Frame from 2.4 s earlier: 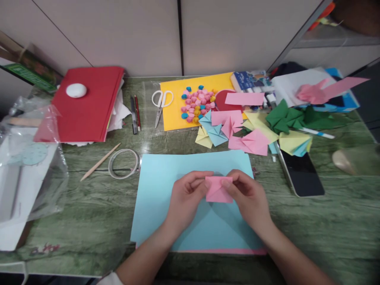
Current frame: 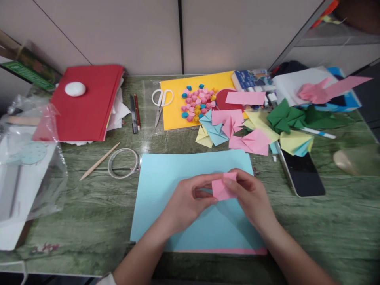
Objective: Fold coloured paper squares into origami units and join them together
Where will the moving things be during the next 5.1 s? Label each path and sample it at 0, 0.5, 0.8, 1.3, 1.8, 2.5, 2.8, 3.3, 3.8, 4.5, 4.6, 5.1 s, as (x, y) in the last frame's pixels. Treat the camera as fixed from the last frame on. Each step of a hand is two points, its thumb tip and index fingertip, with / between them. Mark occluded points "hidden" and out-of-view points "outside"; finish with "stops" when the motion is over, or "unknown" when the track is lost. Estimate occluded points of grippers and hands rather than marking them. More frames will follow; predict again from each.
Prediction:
left hand: (219, 201)/(226, 177) (223, 197)/(222, 178) (223, 196)/(215, 165) (226, 197)/(220, 175) (224, 196)/(212, 176) (221, 195)/(225, 182) (222, 197)/(226, 182) (220, 193)/(223, 176) (220, 196)/(225, 180) stops
right hand: (224, 180)/(226, 185) (222, 179)/(227, 187) (223, 178)/(227, 187) (222, 180)/(225, 187) (223, 179)/(227, 188) (226, 177)/(228, 185) (226, 177)/(227, 185) (217, 185)/(215, 181) (221, 183)/(226, 190) (234, 175)/(241, 191) (234, 175)/(242, 191) (235, 170)/(244, 190)

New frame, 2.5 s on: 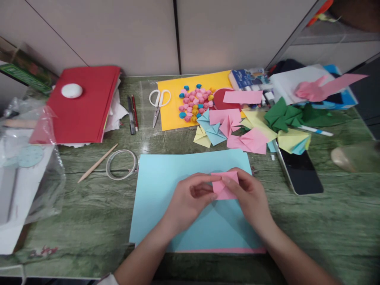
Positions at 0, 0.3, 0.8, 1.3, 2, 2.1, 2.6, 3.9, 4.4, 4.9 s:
left hand: (219, 195)/(223, 181) (220, 197)/(223, 181) (217, 193)/(220, 176) (218, 195)/(223, 179) (217, 198)/(222, 181) (217, 198)/(222, 180) (218, 198)/(222, 179) (215, 195)/(219, 176) (220, 192)/(218, 178) (218, 189)/(213, 171)
right hand: (223, 176)/(225, 185) (224, 176)/(225, 185) (215, 184)/(213, 181) (219, 183)/(224, 189) (231, 174)/(239, 191) (232, 174)/(239, 190) (233, 169)/(242, 189) (216, 182)/(223, 192) (213, 185)/(219, 193) (219, 181)/(218, 187)

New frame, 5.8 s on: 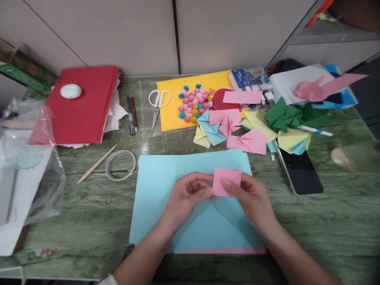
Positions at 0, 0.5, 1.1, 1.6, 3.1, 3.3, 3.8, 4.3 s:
pink folded origami paper: (227, 182) (222, 188) (219, 184) (214, 185) (211, 188) (210, 191) (208, 188) (213, 194)
left hand: (216, 189)/(214, 181) (222, 195)/(214, 186) (216, 188)/(213, 183) (215, 186)/(213, 192) (206, 180)/(202, 196) (206, 182)/(197, 196) (210, 184)/(214, 177) (216, 188)/(220, 184)
right hand: (223, 180)/(223, 187) (223, 181)/(231, 195) (243, 170)/(223, 188) (227, 175)/(222, 176) (225, 191)/(220, 183) (223, 193)/(219, 186) (217, 187)/(222, 193) (218, 183)/(222, 189)

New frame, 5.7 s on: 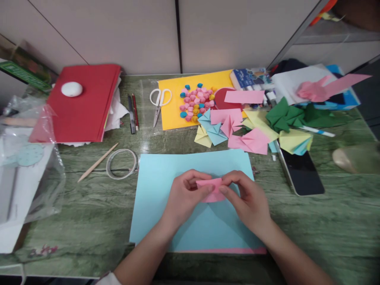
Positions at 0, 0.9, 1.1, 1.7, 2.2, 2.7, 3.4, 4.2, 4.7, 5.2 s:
pink folded origami paper: (211, 190) (216, 197) (217, 197) (212, 194) (207, 188) (213, 190) (211, 189) (209, 188) (211, 197) (211, 202)
left hand: (215, 185)/(211, 181) (214, 187)/(211, 184) (208, 180)/(212, 180) (217, 187)/(210, 176) (209, 182)/(205, 176) (212, 182)/(210, 181) (216, 185)/(210, 181) (214, 184)/(206, 178) (217, 188)/(209, 183) (219, 194)/(212, 184)
right hand: (221, 186)/(223, 190) (222, 185)/(227, 194) (223, 184)/(227, 191) (224, 178)/(220, 183) (220, 191)/(219, 189) (220, 184)/(222, 188) (217, 183)/(219, 186) (218, 187)/(220, 185) (218, 196)/(224, 197) (220, 200)/(226, 203)

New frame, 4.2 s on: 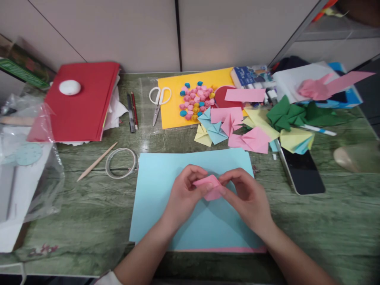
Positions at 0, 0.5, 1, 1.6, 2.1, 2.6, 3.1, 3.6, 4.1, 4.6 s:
pink folded origami paper: (210, 188) (211, 196) (211, 201) (206, 188) (207, 186) (209, 185) (211, 187) (208, 185) (207, 175) (206, 177)
left hand: (214, 183)/(206, 177) (217, 188)/(209, 182) (219, 194)/(213, 184) (211, 181)/(205, 177) (211, 182)/(208, 180) (217, 187)/(212, 177) (216, 187)/(213, 179) (212, 188)/(207, 169) (215, 184)/(205, 174) (213, 183)/(204, 178)
right hand: (218, 186)/(221, 184) (218, 195)/(224, 196) (220, 199)/(227, 202) (219, 188)/(223, 188) (216, 185)/(221, 193) stops

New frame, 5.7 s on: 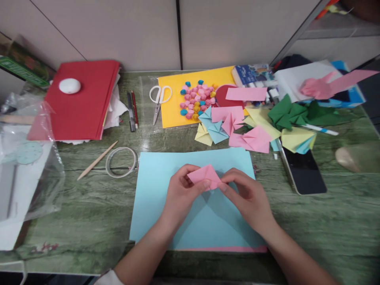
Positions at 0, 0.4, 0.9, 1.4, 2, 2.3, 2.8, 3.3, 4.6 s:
pink folded origami paper: (205, 178) (205, 178) (203, 177) (204, 176) (205, 176) (205, 176) (206, 176) (205, 176) (213, 173)

